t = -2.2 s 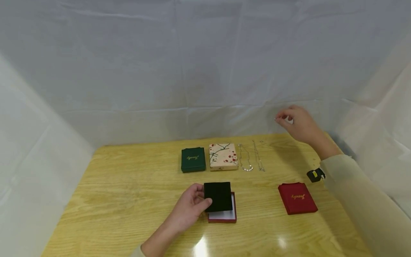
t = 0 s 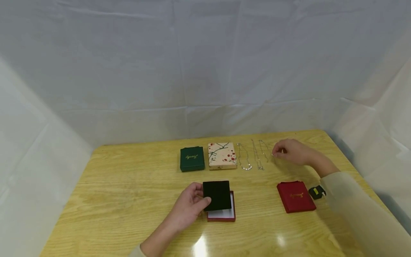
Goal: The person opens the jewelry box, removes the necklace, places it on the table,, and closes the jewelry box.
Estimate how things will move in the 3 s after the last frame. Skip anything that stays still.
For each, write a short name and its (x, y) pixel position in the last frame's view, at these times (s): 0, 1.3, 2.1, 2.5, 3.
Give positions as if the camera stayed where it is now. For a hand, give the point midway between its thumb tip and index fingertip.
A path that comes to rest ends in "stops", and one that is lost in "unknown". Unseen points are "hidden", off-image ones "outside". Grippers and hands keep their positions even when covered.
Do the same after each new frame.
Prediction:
right hand: (265, 154) (264, 167) (264, 163) (260, 162) (248, 170)

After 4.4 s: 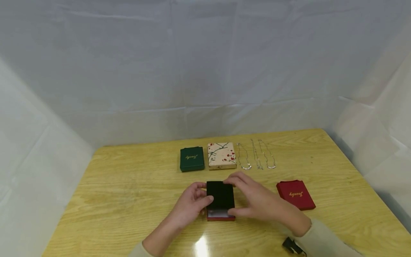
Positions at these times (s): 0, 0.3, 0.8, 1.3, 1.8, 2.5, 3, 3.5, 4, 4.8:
black foam insert: (220, 195) (221, 196) (222, 195) (226, 194) (229, 197) (230, 200) (230, 202) (228, 203) (226, 204) (223, 204)
left hand: (205, 189) (205, 189) (205, 188) (204, 188) (206, 193) (207, 200) stops
right hand: (219, 195) (219, 196) (220, 196) (224, 196) (225, 197) (225, 200) (225, 201) (223, 202) (225, 204) (226, 208)

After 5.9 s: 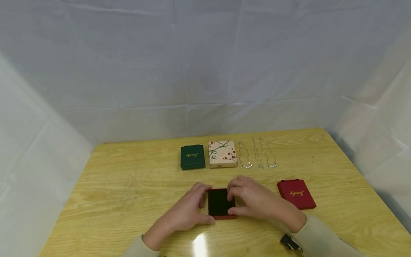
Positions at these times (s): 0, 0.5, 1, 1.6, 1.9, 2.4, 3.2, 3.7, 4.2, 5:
red jewelry box lid with gold lettering: (297, 193) (297, 193) (297, 193) (297, 193) (297, 193) (297, 193) (297, 193) (295, 194) (296, 194) (282, 190)
right hand: (223, 205) (221, 203) (220, 203) (219, 202) (224, 198) (238, 194) (271, 190) (281, 193) (283, 194) (269, 189)

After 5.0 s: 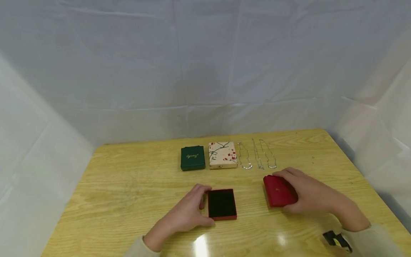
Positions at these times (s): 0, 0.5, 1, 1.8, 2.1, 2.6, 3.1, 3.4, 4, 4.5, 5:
red jewelry box base: (222, 206) (223, 205) (221, 207) (220, 218) (220, 219) hidden hidden hidden hidden hidden hidden
red jewelry box lid with gold lettering: (281, 191) (258, 192) (238, 195) (224, 201) (223, 201) (222, 202) (223, 202) (223, 202) (226, 199) stops
left hand: (208, 202) (208, 203) (207, 203) (207, 203) (208, 203) (208, 202) (208, 201) (209, 201) (211, 196) stops
right hand: (269, 190) (248, 191) (230, 194) (217, 198) (215, 199) (214, 200) (215, 200) (216, 200) (218, 197) stops

